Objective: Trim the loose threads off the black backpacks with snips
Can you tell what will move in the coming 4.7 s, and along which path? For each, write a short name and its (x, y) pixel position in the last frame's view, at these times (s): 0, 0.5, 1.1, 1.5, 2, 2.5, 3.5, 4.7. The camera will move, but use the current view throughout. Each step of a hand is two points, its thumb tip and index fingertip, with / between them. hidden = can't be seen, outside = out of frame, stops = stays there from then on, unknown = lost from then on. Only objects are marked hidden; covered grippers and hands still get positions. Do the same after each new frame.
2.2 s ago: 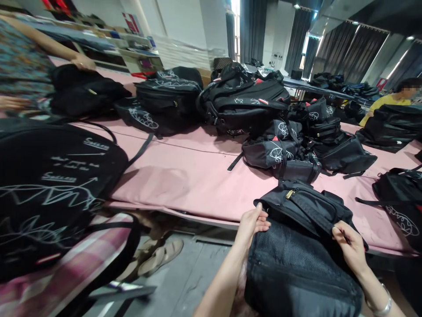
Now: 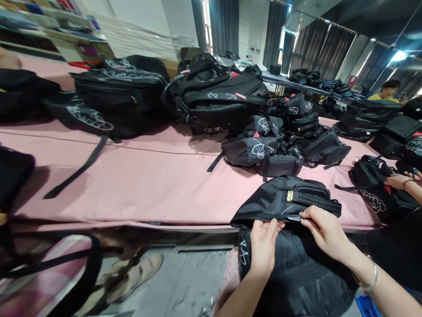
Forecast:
black backpack with white scribble print: (293, 244) (295, 247) (296, 247) (295, 247) (292, 239) (290, 247) (289, 253) (260, 234)
thread snips with red ribbon: (297, 218) (293, 215) (294, 215) (298, 232) (318, 197) (295, 254) (310, 255) (303, 202)
left hand: (278, 218)/(274, 217) (278, 220)/(274, 218) (278, 221)/(275, 219) (275, 220)/(271, 220) (263, 219)/(257, 219) (276, 206)/(279, 199) (267, 241)/(270, 239) (228, 189)/(226, 192)
right hand: (305, 221)/(302, 221) (301, 221)/(299, 221) (300, 219)/(298, 219) (305, 230)/(302, 227) (315, 201)/(311, 196) (296, 243)/(295, 242) (305, 241)/(297, 239) (298, 200)/(296, 207)

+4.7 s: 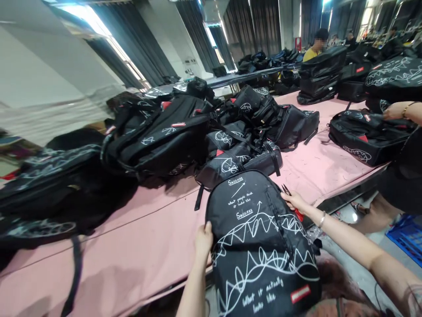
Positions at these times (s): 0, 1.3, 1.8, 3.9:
black backpack with white scribble print: (260, 247) (254, 236) (251, 234) (269, 264)
thread snips with red ribbon: (288, 193) (295, 207) (297, 199) hidden
left hand: (210, 223)/(213, 225) (281, 201)/(278, 196) (279, 205)/(283, 204) (219, 267)/(222, 264)
right hand: (281, 195)/(284, 201) (291, 207)/(288, 209) (289, 197)/(287, 204) (280, 224)/(275, 223)

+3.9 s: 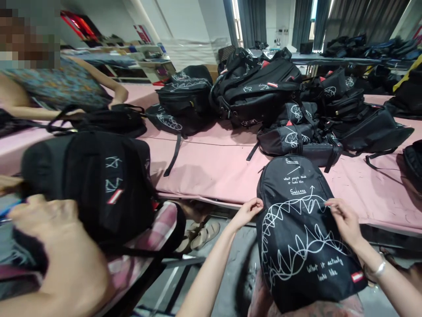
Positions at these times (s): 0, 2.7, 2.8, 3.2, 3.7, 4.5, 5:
black backpack with white scribble print: (305, 233) (336, 217) (332, 207) (328, 211) (326, 209) (329, 212) (332, 212)
thread snips with red ribbon: hidden (330, 286) (298, 262) (297, 274) (299, 273) (313, 265) (314, 270)
right hand: (331, 210)/(324, 207) (328, 276)/(312, 254) (305, 267)/(293, 253) (304, 267)/(290, 261) (311, 271)/(292, 265) (317, 272)/(312, 262) (317, 272)/(312, 268)

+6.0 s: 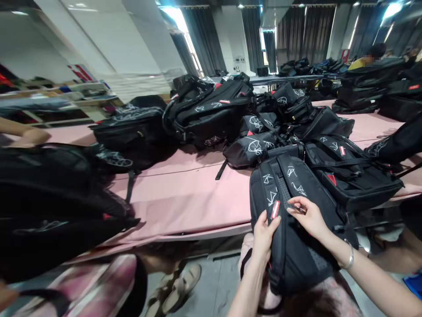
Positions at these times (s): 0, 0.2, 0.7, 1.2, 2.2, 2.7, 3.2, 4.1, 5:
black backpack with white scribble print: (297, 220) (288, 228) (273, 233) (266, 234) (260, 235) (254, 233) (251, 234) (248, 236) (249, 238)
thread snips with red ribbon: (298, 209) (276, 214) (268, 225) (263, 227) (250, 217) (239, 217) (238, 218) (234, 224) (233, 231)
left hand: (282, 216)/(277, 208) (274, 235)/(268, 225) (254, 245)/(253, 232) (250, 247)/(249, 234) (239, 254)/(241, 238) (230, 261)/(232, 241) (230, 261)/(231, 238) (229, 261)/(230, 235) (233, 258)/(231, 233)
right hand: (287, 211)/(288, 205) (269, 217)/(271, 214) (266, 223)/(268, 221) (261, 232)/(265, 231) (249, 221)/(252, 218) (236, 227)/(239, 222) (236, 227)/(239, 223) (232, 235)/(235, 230) (230, 242)/(234, 237)

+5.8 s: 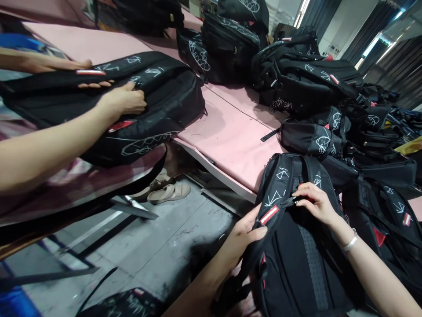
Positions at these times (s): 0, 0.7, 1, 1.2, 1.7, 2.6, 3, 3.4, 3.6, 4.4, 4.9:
black backpack with white scribble print: (307, 240) (307, 239) (307, 239) (307, 239) (307, 239) (306, 239) (303, 241) (304, 243) (303, 242) (304, 239) (296, 234)
thread snips with red ribbon: (297, 200) (288, 205) (288, 204) (291, 203) (286, 211) (307, 227) (308, 233) (312, 236) (312, 235) (372, 270) (365, 290)
left hand: (271, 230)/(275, 201) (272, 232)/(278, 205) (272, 231)/(277, 204) (273, 230)/(279, 203) (281, 236)/(282, 205) (300, 244)/(295, 207) (306, 244)/(295, 206) (311, 244)/(297, 207) (311, 244)/(295, 207) (254, 227)/(248, 222) (273, 259)/(259, 234)
right hand: (297, 202)/(293, 196) (292, 207)/(288, 202) (292, 206)/(288, 203) (294, 206)/(290, 201) (291, 213)/(285, 208) (313, 232)/(307, 222) (317, 236)/(311, 227) (321, 242)/(317, 232) (321, 241)/(317, 231) (360, 274)/(361, 255) (371, 271)/(371, 279)

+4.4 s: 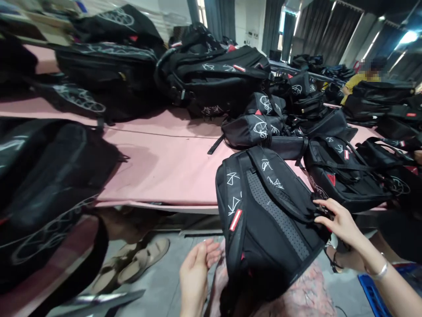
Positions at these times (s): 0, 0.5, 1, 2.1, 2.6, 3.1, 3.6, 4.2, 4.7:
black backpack with white scribble print: (270, 220) (267, 219) (254, 223) (259, 212) (260, 217) (264, 212) (264, 213) (263, 207) (260, 205)
thread snips with red ribbon: (321, 211) (322, 229) (289, 262) (404, 288) (375, 276) (350, 266) (309, 265) (307, 250) (311, 248)
left hand: (212, 242)/(211, 240) (240, 256)/(229, 242) (247, 223)/(245, 219) (279, 215)/(271, 219) (267, 242)/(263, 232) (167, 288)/(168, 278) (240, 292)/(237, 265) (238, 256)/(234, 254) (225, 253)/(225, 249)
right hand: (314, 220)/(312, 205) (322, 212)/(324, 218) (286, 246)/(293, 256) (411, 277)/(409, 300) (357, 243)/(354, 258) (337, 260)/(332, 257) (309, 261)/(298, 258) (302, 251)/(299, 250) (307, 247)/(299, 241)

